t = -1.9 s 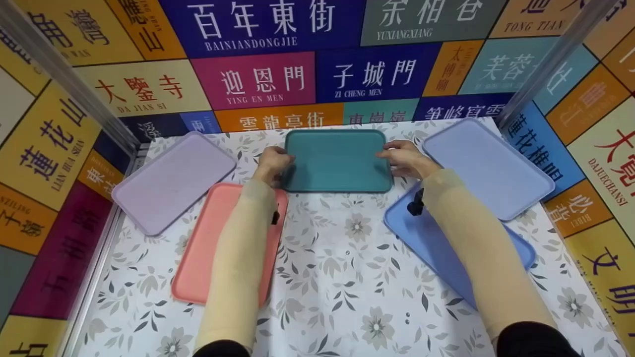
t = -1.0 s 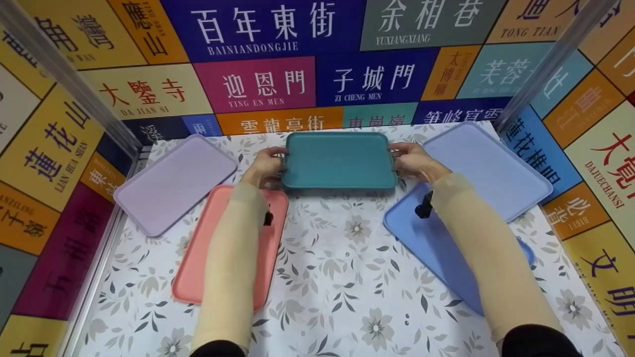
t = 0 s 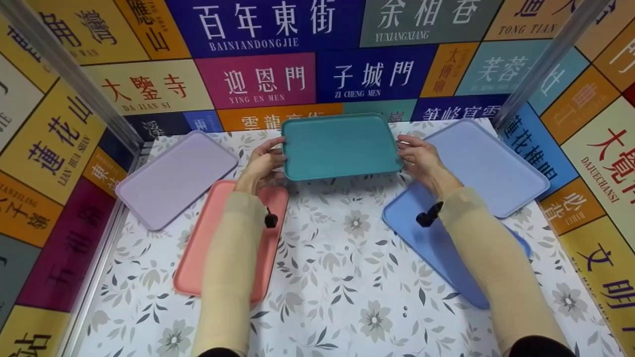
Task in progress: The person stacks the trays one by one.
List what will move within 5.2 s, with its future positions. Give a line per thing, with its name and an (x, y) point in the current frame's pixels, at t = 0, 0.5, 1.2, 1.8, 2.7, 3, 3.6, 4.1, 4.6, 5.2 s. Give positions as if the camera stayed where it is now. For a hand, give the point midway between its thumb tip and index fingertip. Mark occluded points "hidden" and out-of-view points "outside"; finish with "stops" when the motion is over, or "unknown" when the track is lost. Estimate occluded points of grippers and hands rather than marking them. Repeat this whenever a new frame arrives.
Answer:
teal green tray: (341, 147) (342, 141) (345, 143) (350, 141) (338, 156) (333, 164) (336, 161) (338, 163) stops
left hand: (293, 143) (296, 143) (300, 143) (306, 147) (295, 134) (300, 139) (303, 148) (305, 157) (306, 158) (309, 161)
right hand: (402, 140) (390, 151) (367, 158) (374, 155) (386, 156) (383, 160) (381, 151) stops

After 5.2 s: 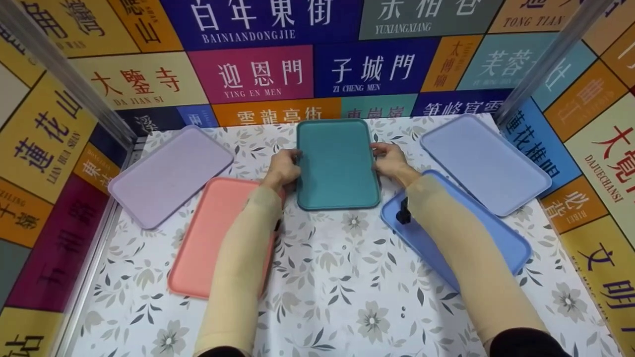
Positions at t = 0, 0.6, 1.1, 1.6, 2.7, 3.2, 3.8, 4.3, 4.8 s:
coral pink tray: (223, 237) (223, 237) (223, 237) (223, 237) (223, 237) (230, 239) (231, 234) (237, 219) (247, 204)
left hand: (307, 157) (303, 158) (287, 160) (270, 168) (214, 197) (208, 207) (208, 207) (209, 199) (217, 184)
right hand: (379, 152) (379, 151) (369, 154) (342, 169) (294, 209) (279, 218) (282, 222) (292, 205) (300, 188)

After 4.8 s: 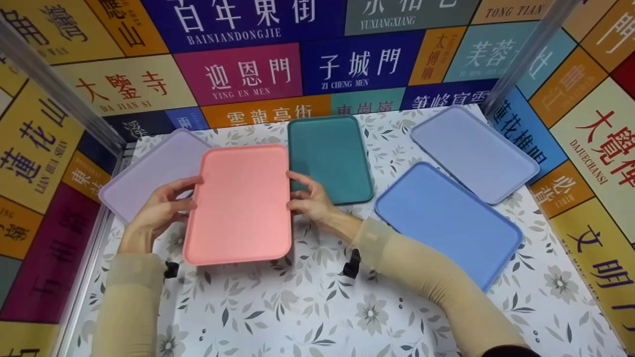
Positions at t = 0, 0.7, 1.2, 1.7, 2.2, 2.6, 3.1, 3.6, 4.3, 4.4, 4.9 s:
coral pink tray: (240, 203) (254, 184) (272, 172) (290, 163) (304, 158) (313, 157) (325, 156) stops
left hand: (210, 186) (220, 169) (236, 158) (255, 151) (269, 148) (280, 147) (293, 146) stops
right hand: (294, 185) (305, 168) (319, 157) (335, 149) (347, 146) (356, 144) (367, 144) stops

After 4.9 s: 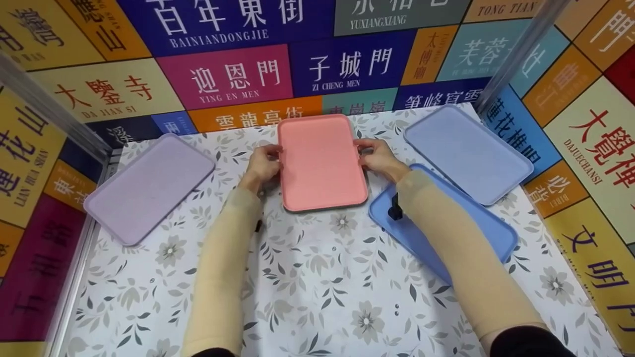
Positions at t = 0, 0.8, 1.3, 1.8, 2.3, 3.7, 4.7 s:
coral pink tray: (321, 162) (301, 181) stops
left hand: (288, 153) (310, 144) (334, 143) (360, 159) (381, 171) (398, 181) (396, 173)
right hand: (362, 150) (376, 152) (396, 161) (427, 168) (458, 181) (507, 225) (512, 210)

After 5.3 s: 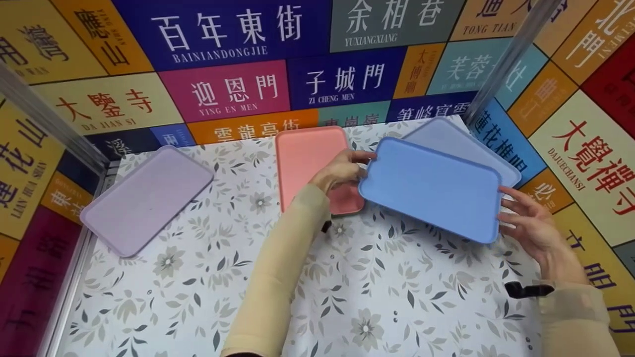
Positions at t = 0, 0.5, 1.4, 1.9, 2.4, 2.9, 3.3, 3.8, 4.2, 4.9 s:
medium blue tray: (431, 189) (408, 184) (383, 160) (371, 155) (364, 156) (362, 156) (364, 164) (348, 166) (333, 162) (319, 167)
left hand: (377, 163) (357, 158) (328, 148) (349, 165) (344, 164) (331, 162) (326, 162) (310, 156) (297, 153) (284, 157)
right hand: (504, 196) (475, 189) (443, 169) (427, 167) (419, 172) (432, 159) (416, 147) (390, 153) (375, 150) (360, 156)

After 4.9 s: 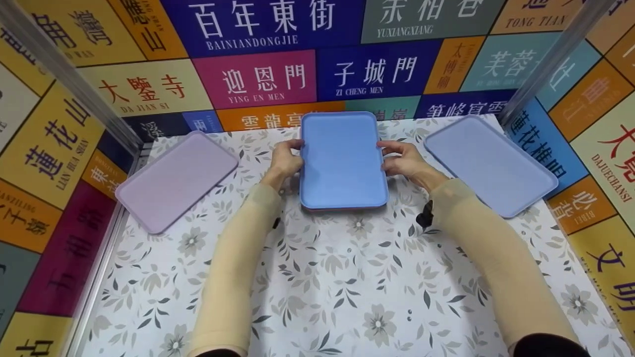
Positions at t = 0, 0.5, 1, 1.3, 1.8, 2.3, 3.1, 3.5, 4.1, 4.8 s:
left hand: (308, 148) (309, 152) (308, 154) (308, 155) (307, 159) (293, 152) (219, 161) (171, 178) (138, 209) (138, 205)
right hand: (385, 151) (383, 154) (382, 155) (382, 156) (384, 155) (361, 145) (296, 142) (272, 147) (250, 150) (235, 151)

